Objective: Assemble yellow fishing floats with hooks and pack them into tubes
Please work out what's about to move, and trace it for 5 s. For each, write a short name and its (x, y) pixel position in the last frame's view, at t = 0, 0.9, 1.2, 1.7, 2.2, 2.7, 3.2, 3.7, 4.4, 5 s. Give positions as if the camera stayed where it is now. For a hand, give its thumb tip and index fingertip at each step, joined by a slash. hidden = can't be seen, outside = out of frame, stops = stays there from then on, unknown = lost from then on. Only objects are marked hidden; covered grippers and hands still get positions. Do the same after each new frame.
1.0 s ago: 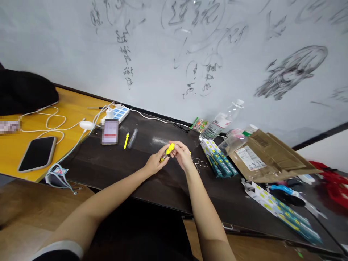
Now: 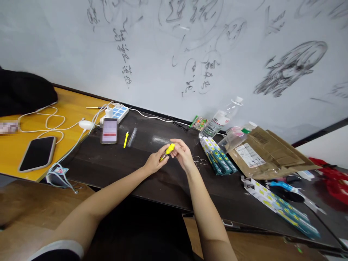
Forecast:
left hand: (167, 158)/(168, 145) (166, 157)/(167, 144) (166, 158)/(168, 144) (166, 156)/(167, 143) (165, 161)/(167, 153) (164, 162)/(170, 151) (164, 163)/(170, 153) (166, 161)/(169, 147) (166, 157)/(167, 155) (167, 153)/(167, 153)
right hand: (174, 146)/(172, 144) (171, 147)/(169, 144) (171, 148)/(168, 145) (173, 146)/(172, 144) (172, 153)/(171, 151) (172, 154)/(172, 154) (173, 155)/(175, 156) (173, 150)/(174, 151) (184, 145)/(181, 146) (183, 147)/(179, 144)

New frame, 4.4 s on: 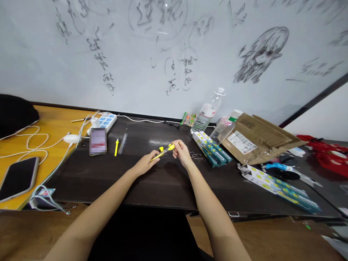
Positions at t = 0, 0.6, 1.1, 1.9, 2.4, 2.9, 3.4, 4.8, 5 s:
yellow and clear tube float: (160, 154) (161, 154) (161, 155) (161, 154) (155, 152) (149, 157) (149, 159) stops
metal wire loop hook: (190, 156) (190, 156) (190, 156) (190, 156) (190, 156) (190, 156) (190, 160) (164, 154) (158, 156)
left hand: (159, 159)/(160, 156) (159, 154)/(160, 155) (160, 157)/(161, 158) (157, 156)/(160, 155) (157, 154)/(159, 144) (153, 150)/(153, 143) (154, 152)/(154, 145) (155, 152)/(157, 150) (155, 152)/(157, 151)
right hand: (175, 143)/(173, 145) (174, 145)/(171, 144) (174, 146)/(170, 145) (173, 147)/(173, 144) (169, 147)/(167, 143) (198, 151)/(196, 149) (191, 165)/(192, 164) (168, 151)/(171, 148) (162, 155)/(165, 153)

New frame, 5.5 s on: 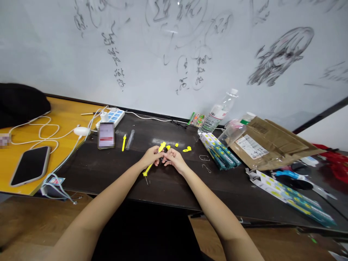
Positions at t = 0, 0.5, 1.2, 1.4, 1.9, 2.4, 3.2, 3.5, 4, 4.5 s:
yellow and clear tube float: (154, 159) (155, 161) (155, 164) (154, 165) (155, 163) (157, 163) (156, 163) (157, 162) (161, 158) (170, 155)
metal wire loop hook: (164, 154) (170, 151) (168, 154) (169, 152) (171, 146) (172, 146) (172, 144) (173, 145) hidden hidden
left hand: (166, 154)/(163, 152) (166, 153)/(164, 156) (168, 159)/(165, 161) (168, 155)/(164, 160) (165, 149)/(164, 155) (166, 149)/(164, 160) (165, 149)/(162, 161) (166, 151)/(167, 154) (168, 153)/(165, 152) (169, 152)/(168, 154)
right hand: (165, 154)/(168, 156) (170, 149)/(171, 152) (168, 152)/(169, 155) (168, 153)/(168, 155) (165, 151)/(167, 155) (167, 152)/(168, 155) (169, 152)/(169, 155) (176, 146)/(175, 150) (171, 151)/(171, 149) (181, 144)/(176, 144)

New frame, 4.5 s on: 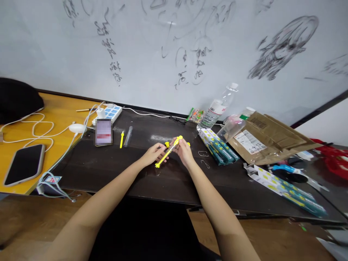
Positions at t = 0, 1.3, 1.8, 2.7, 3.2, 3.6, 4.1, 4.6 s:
yellow and clear tube float: (169, 152) (182, 148) (182, 147) (187, 152) (184, 151) (174, 149) (161, 155) (165, 154)
long teal and white carton: (283, 191) (283, 191) (283, 191) (283, 191) (283, 191) (283, 191) (283, 191) (283, 207)
left hand: (167, 148)/(166, 151) (175, 163)/(175, 161) (176, 165)/(174, 162) (179, 175)/(182, 151) (179, 176)/(179, 151) (175, 160)/(173, 149) (168, 151)/(168, 147) (170, 154)/(170, 147)
right hand: (179, 140)/(174, 140) (189, 140)/(190, 135) (187, 139)/(190, 135) (197, 134)/(194, 136) (193, 134)/(190, 136) (184, 136)/(181, 137) (237, 166)/(236, 160) (252, 186)/(256, 185)

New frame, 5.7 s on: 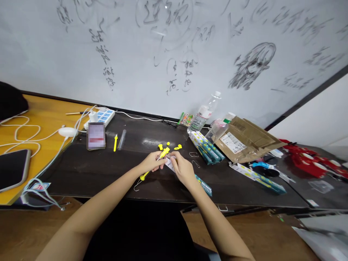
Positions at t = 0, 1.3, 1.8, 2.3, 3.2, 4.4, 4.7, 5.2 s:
yellow and clear tube float: (154, 164) (163, 167) (161, 170) (161, 171) (182, 121) (174, 137) (173, 136) (175, 140)
long teal and white carton: (190, 176) (198, 175) (199, 174) (197, 177) (172, 150) (175, 155) (175, 156) (175, 159)
left hand: (168, 160)/(166, 159) (168, 175)/(166, 172) (166, 178)/(165, 167) (164, 174)/(168, 164) (159, 154)/(158, 141) (181, 132)/(182, 129) (181, 135)/(179, 136) (177, 134)/(177, 136)
right hand: (172, 158)/(170, 156) (174, 170)/(172, 159) (172, 173)/(167, 160) (169, 174)/(166, 163) (176, 135)/(180, 128) (174, 145)/(182, 134) (171, 145)/(180, 136) (169, 147)/(179, 138)

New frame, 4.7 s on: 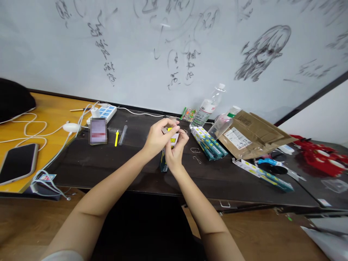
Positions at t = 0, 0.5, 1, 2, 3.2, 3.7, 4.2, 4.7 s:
left hand: (178, 129)/(176, 130) (173, 128)/(173, 130) (178, 128)/(176, 131) (166, 135)/(161, 125) (171, 136)/(163, 129) (172, 137)/(164, 127) (167, 163)/(165, 141) (164, 168)/(165, 145)
right hand: (169, 140)/(177, 130) (166, 142)/(177, 132) (167, 142)/(180, 134) (168, 141)/(176, 129) (175, 129)/(174, 130) (177, 134)/(172, 134) (172, 135)/(176, 123) (175, 132)/(179, 126)

